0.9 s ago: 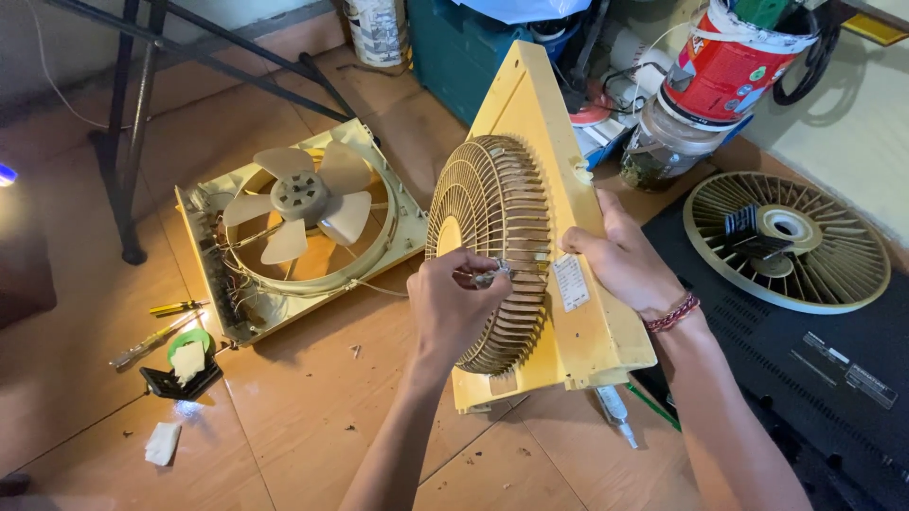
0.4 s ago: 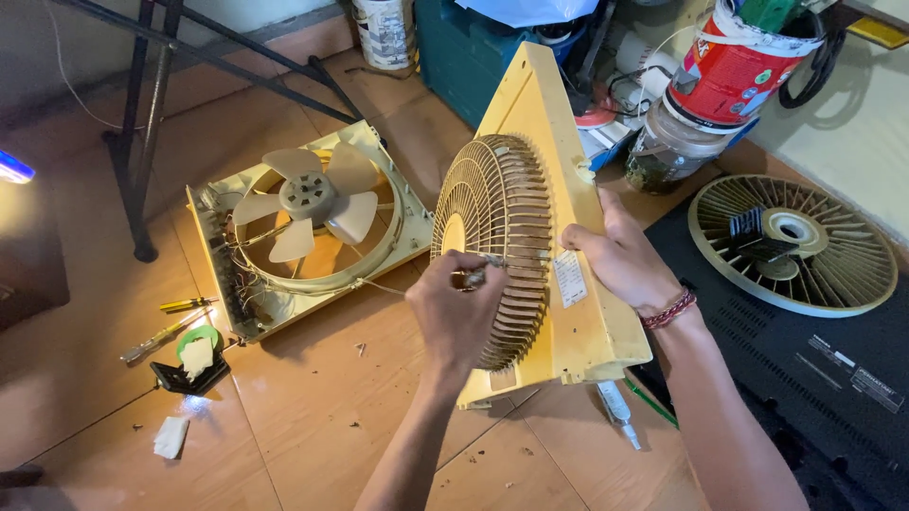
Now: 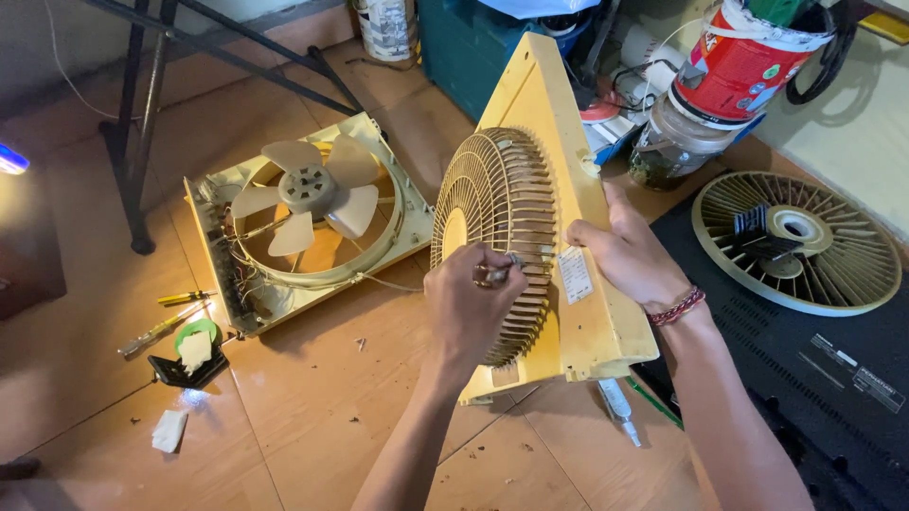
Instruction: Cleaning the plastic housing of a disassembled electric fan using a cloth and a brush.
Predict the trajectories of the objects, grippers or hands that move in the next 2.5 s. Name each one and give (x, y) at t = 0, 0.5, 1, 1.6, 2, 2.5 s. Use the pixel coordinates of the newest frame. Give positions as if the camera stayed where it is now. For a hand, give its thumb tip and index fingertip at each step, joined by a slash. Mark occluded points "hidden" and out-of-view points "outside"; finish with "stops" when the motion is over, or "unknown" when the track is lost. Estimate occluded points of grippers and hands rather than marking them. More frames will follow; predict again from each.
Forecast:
small cleaning brush: (511, 264) (495, 262) (509, 260) (499, 267) (493, 269) (493, 275)
left hand: (513, 265)/(507, 264) (495, 264)/(491, 265) (509, 267)/(501, 261) (501, 269)/(495, 268) (496, 275)/(492, 271) (500, 283)/(491, 277)
right hand: (573, 234)/(573, 192) (571, 233)/(571, 190) (569, 230)/(571, 190) (565, 222)/(566, 184) (557, 218)/(563, 179) (557, 218)/(565, 178)

